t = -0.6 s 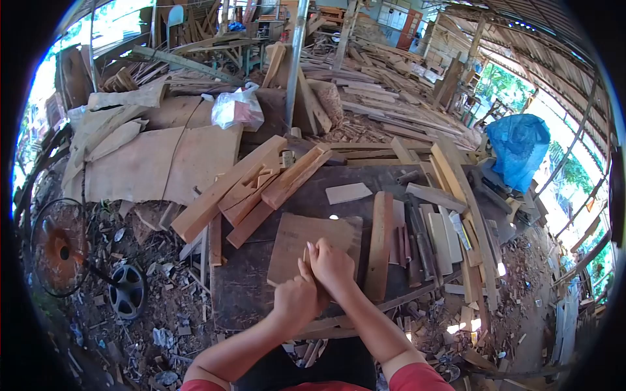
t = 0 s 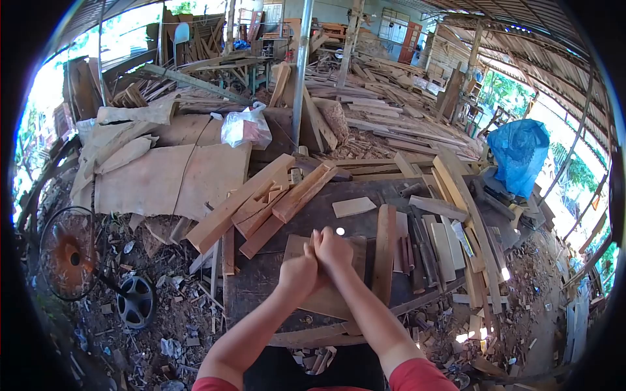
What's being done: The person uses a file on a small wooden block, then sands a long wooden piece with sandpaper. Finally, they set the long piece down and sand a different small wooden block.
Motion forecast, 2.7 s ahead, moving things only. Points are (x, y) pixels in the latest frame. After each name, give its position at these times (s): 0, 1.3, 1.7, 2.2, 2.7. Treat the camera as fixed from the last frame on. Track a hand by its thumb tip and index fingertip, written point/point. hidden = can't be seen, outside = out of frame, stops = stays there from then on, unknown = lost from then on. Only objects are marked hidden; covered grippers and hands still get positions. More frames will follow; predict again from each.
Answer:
small wooden block: (317, 261) (292, 284) (285, 304) (285, 320) (300, 255)
left hand: (326, 273)/(302, 244) (306, 300)/(277, 265) (300, 320)/(268, 285) (300, 336)/(265, 300) (312, 272)/(285, 238)
right hand: (316, 232)/(325, 238) (292, 256)/(301, 256) (277, 277)/(290, 274) (280, 292)/(287, 290) (297, 230)/(307, 232)

